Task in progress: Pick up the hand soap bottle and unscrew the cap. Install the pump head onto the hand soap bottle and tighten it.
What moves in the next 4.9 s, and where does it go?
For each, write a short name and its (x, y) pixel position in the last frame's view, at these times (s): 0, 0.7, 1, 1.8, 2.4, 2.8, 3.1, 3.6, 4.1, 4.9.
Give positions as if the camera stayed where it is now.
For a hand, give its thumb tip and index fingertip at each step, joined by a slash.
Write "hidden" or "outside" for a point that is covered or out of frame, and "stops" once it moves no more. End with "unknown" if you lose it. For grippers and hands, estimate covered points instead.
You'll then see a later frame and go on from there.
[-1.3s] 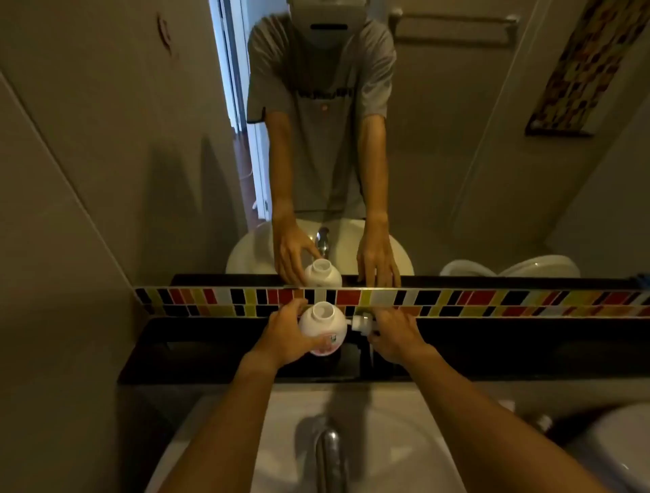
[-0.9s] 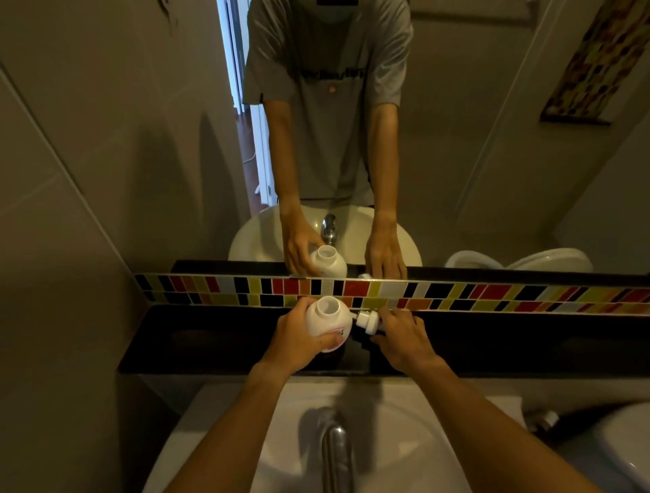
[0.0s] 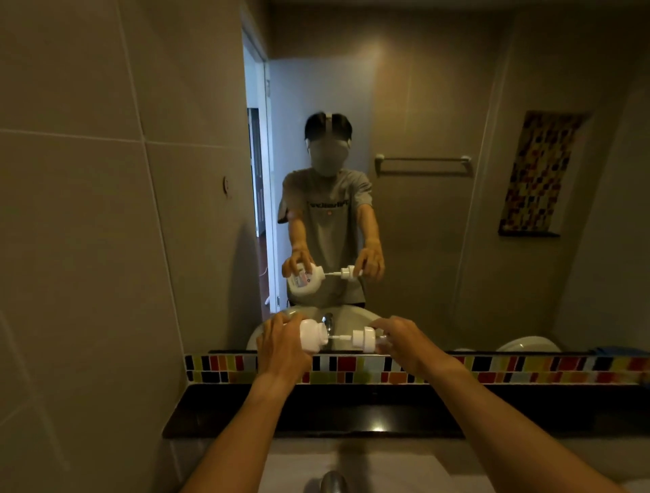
white hand soap bottle: (304, 335) (319, 354) (331, 365) (332, 355) (327, 355) (341, 359) (341, 358) (344, 360) (345, 353) (351, 359)
white pump head: (370, 340) (340, 322) (339, 309) (336, 301) (344, 303) (348, 301) (349, 301) (353, 303) (347, 298) (356, 301)
left hand: (317, 353)/(308, 317) (341, 359)/(323, 333) (349, 357)/(334, 339) (348, 342)/(327, 326) (350, 346)/(324, 324) (358, 344)/(343, 332) (358, 343)/(343, 330) (357, 346)/(347, 334) (349, 327)/(343, 325) (340, 322)/(348, 331)
right hand: (377, 346)/(369, 329) (333, 341)/(347, 291) (338, 328)/(329, 319) (343, 314)/(344, 307) (331, 327)/(336, 313) (339, 318)/(337, 314) (340, 316)/(339, 317) (342, 319)/(338, 319) (345, 315)/(337, 318) (365, 269)/(346, 283)

